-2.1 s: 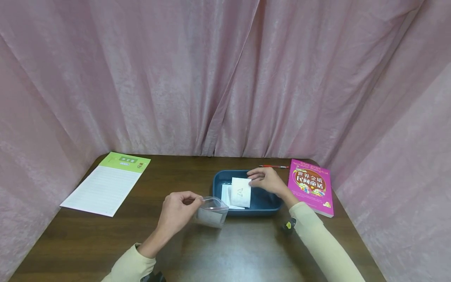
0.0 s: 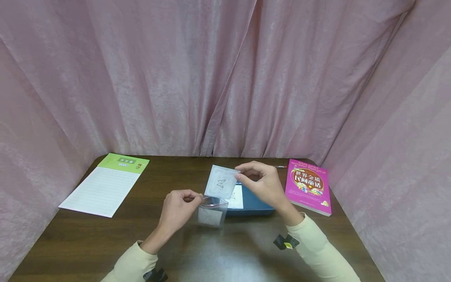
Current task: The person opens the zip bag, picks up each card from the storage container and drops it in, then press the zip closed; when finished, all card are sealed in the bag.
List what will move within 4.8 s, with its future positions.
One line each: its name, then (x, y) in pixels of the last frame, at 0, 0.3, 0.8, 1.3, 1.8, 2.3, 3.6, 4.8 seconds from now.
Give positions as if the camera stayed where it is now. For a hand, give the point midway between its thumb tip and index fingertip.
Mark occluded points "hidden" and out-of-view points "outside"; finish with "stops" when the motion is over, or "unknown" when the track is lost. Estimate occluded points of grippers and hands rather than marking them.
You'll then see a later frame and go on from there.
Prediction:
white paper card with a character: (221, 183) (219, 185) (219, 187) (218, 189) (217, 192) (215, 194) (213, 202) hidden
right hand: (235, 173) (233, 175) (232, 179) (230, 181) (230, 183) (230, 185) (223, 192) (231, 182)

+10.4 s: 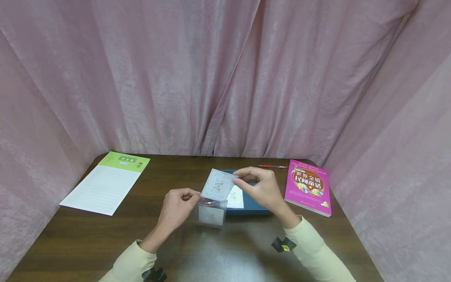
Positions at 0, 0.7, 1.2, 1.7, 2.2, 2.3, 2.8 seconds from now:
white paper card with a character: (218, 186) (215, 193) (214, 195) (212, 199) (211, 202) hidden hidden
right hand: (232, 178) (227, 184) (224, 188) (221, 189) (220, 191) (220, 192) (228, 183)

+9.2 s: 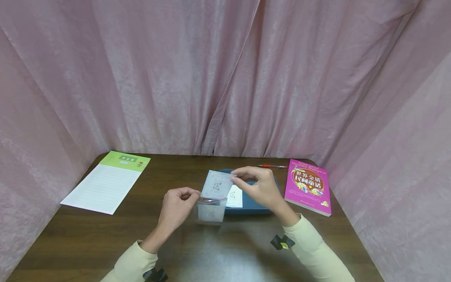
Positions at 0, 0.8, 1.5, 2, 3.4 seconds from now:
white paper card with a character: (216, 186) (213, 196) hidden hidden hidden
right hand: (230, 178) (222, 186) (220, 189) (229, 180) (235, 186)

